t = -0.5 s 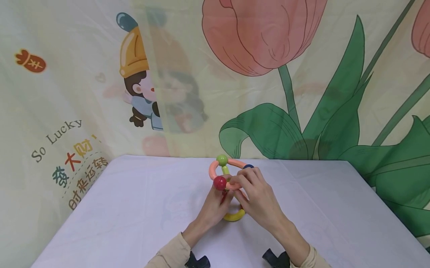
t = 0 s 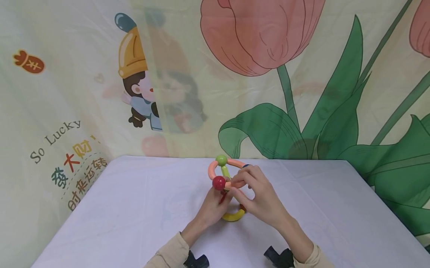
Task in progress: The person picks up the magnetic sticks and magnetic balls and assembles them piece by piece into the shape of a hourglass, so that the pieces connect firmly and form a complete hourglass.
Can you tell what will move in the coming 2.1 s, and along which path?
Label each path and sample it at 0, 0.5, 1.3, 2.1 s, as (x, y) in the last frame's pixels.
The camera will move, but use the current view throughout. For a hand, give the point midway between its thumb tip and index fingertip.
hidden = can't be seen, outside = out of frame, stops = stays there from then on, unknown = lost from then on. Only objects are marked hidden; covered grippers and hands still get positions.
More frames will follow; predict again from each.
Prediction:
left hand: (233, 187) (229, 180) (231, 188) unknown
right hand: (232, 188) (248, 166) (238, 171) unknown

